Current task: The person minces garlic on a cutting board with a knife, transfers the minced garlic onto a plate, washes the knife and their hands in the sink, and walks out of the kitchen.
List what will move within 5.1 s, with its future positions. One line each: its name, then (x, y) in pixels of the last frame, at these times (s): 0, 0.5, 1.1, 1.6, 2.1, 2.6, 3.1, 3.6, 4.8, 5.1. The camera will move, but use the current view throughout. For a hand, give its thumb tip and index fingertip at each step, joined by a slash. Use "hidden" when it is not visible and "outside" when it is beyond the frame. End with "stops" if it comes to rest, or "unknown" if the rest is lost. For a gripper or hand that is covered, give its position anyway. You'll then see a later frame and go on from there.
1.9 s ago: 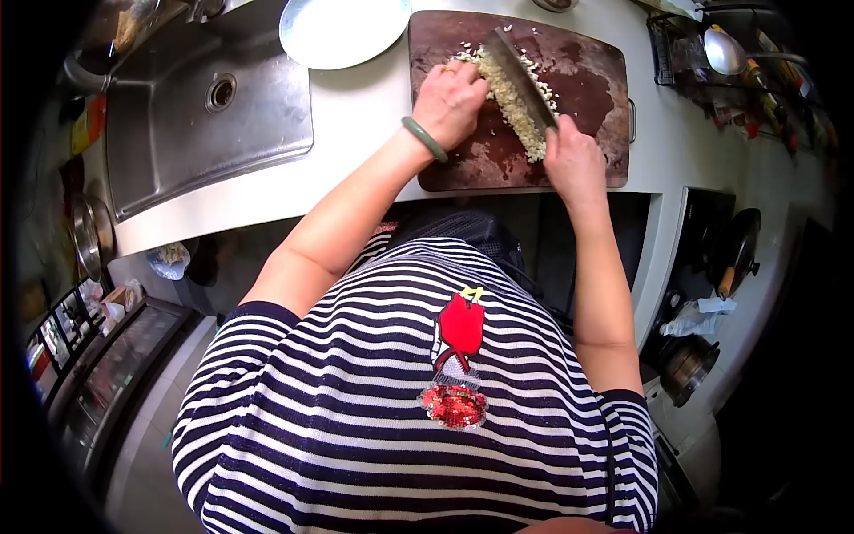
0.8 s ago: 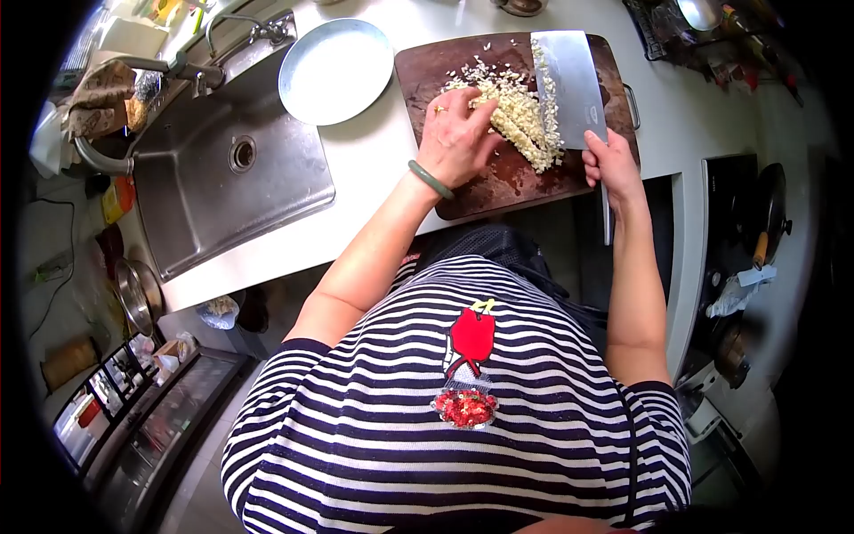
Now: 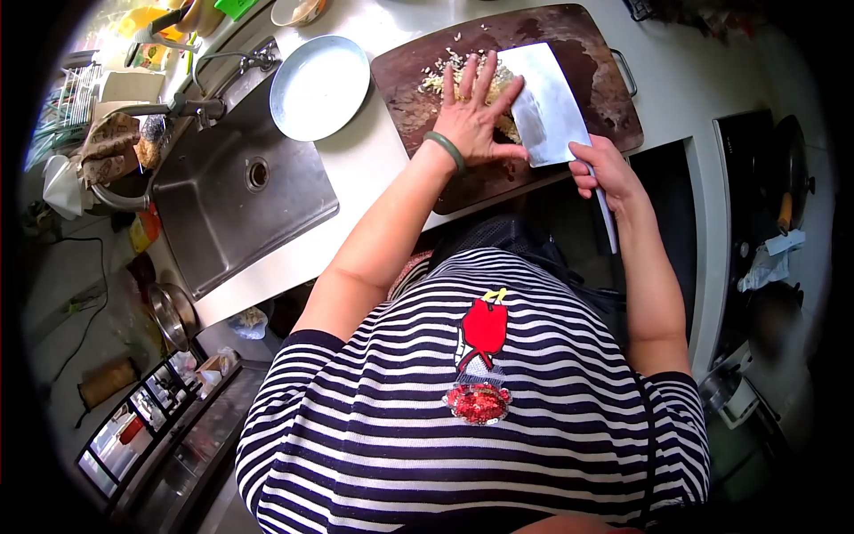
steel cleaver: (551, 115) (546, 106) (572, 138) (615, 143) (549, 139) (507, 104) (487, 97) (359, 73) (338, 86) (478, 51)
pile of minced garlic: (486, 93) (486, 93) (486, 93) (486, 93) (495, 98) (474, 80) (451, 67) (325, 74) (298, 84) (296, 90)
left hand: (528, 162)/(521, 80) (512, 141)/(484, 41) (517, 159)/(533, 79) (486, 143)/(447, 52) (489, 130)/(431, 46) (507, 122)/(443, 49) (484, 77)/(428, 46) (296, 64)/(291, 57) (331, 85)/(304, 67) (308, 72)/(291, 58)
right hand: (568, 143)/(564, 149) (587, 148)/(593, 138) (609, 165)/(612, 168) (621, 181)/(617, 187) (551, 176)/(546, 182) (505, 139)/(502, 146) (486, 135)/(485, 139) (375, 97)/(377, 100) (374, 94)/(368, 93) (517, 87)/(511, 90)

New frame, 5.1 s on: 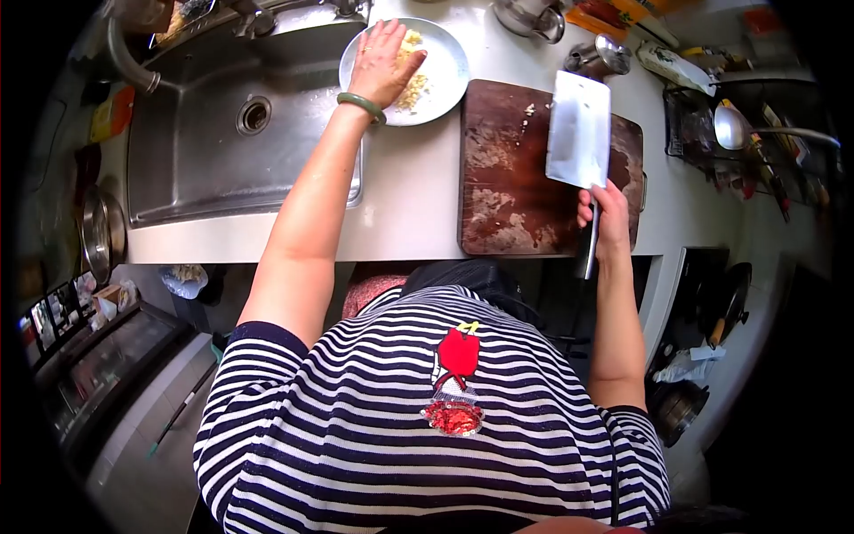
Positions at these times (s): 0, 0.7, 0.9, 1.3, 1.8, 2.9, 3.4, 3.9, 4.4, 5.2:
steel cleaver: (579, 139) (559, 144) (540, 147) (497, 114) (444, 95) (419, 80) (428, 82) (493, 105) (354, 118) (255, 91)
left hand: (425, 55)/(404, 25) (510, 108)/(495, 83) (532, 114)/(494, 86) (474, 73)/(438, 44) (431, 96)/(411, 43) (288, 61)/(374, 49) (372, 60)/(338, 26) (386, 51)/(388, 42) (219, 113)/(242, 111) (201, 100)/(231, 82)
right hand: (593, 185)/(586, 184) (575, 172)/(570, 181) (553, 174)/(551, 186) (514, 144)/(512, 157) (471, 119)/(471, 127) (463, 111)/(465, 129) (472, 123)/(476, 114) (534, 150)/(535, 135) (417, 147)/(422, 134) (265, 41)/(276, 19)

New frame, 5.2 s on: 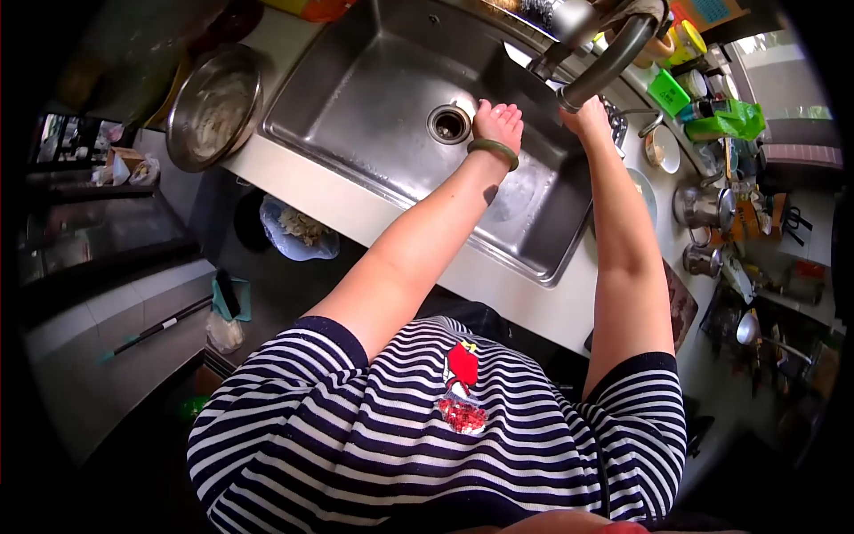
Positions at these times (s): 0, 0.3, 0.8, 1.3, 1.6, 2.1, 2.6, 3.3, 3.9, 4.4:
steel cleaver: (546, 149) (513, 117) (480, 131) (477, 149) (459, 147) (481, 130) (479, 149) (466, 154) (458, 157) (462, 173)
left hand: (481, 98)/(505, 105) (512, 113)/(516, 110) (506, 154)/(506, 130) (465, 122)/(464, 114) (502, 172)/(506, 162) (480, 136)/(488, 147) (493, 155)/(496, 155) (471, 161)/(476, 162) (461, 163)/(465, 163) (466, 180)/(466, 179)
right hand: (561, 105)/(574, 93) (530, 149)/(532, 153) (504, 167)/(503, 168) (492, 175)/(487, 167) (502, 186)/(490, 176) (488, 166)/(489, 155) (509, 123)/(498, 128) (514, 183)/(515, 180) (634, 262)/(635, 258) (662, 217)/(663, 216)

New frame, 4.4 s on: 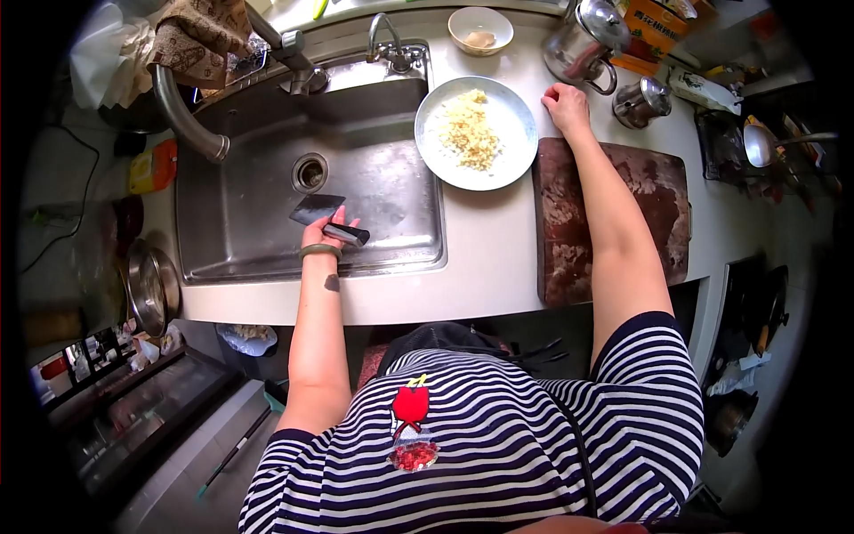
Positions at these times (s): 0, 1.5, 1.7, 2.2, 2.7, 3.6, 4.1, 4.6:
steel cleaver: (320, 214) (323, 212) (324, 211) (324, 215) (323, 217) (306, 213) (302, 191) (357, 219)
pale blue plate: (476, 132) (476, 132) (476, 132) (479, 132) (493, 106) stops
pile of minced garlic: (470, 131) (470, 131) (470, 131) (470, 131) (484, 106) stops
left hand: (325, 218)/(331, 214) (327, 218)/(333, 213) (326, 217)/(334, 213) (327, 220)/(336, 216) (327, 221)/(334, 216) (308, 219)/(314, 214) (323, 210)/(333, 201) (210, 174)/(218, 158)
right hand: (544, 96)/(547, 94) (519, 99)/(512, 94) (530, 106)/(524, 102) (526, 110)/(530, 109) (537, 101)/(538, 98) (352, 211)/(361, 189) (320, 253)/(325, 228) (400, 316)/(400, 287)

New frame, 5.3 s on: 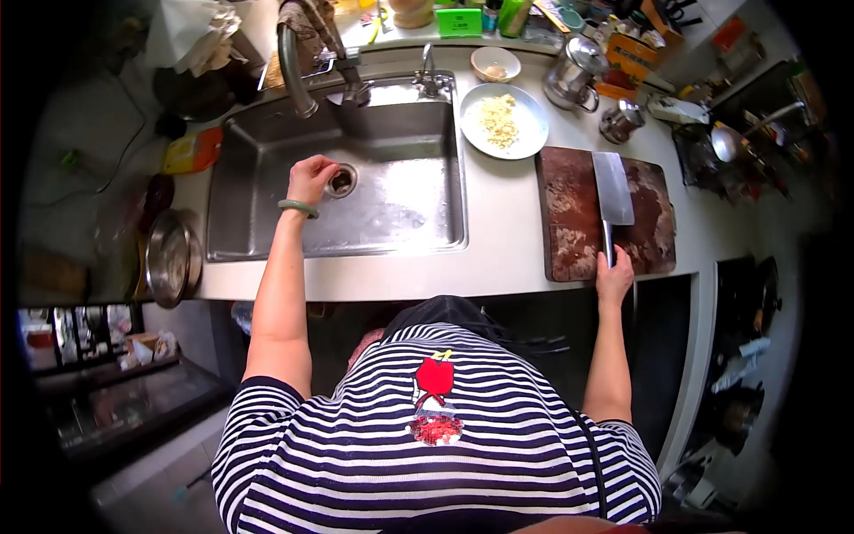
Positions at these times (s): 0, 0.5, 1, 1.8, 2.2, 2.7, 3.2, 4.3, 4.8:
left hand: (334, 167)/(336, 167) (285, 198)/(289, 124) (359, 244)/(349, 236) unknown
right hand: (602, 253)/(614, 245) (609, 238)/(617, 227) (425, 202)/(420, 190) unknown

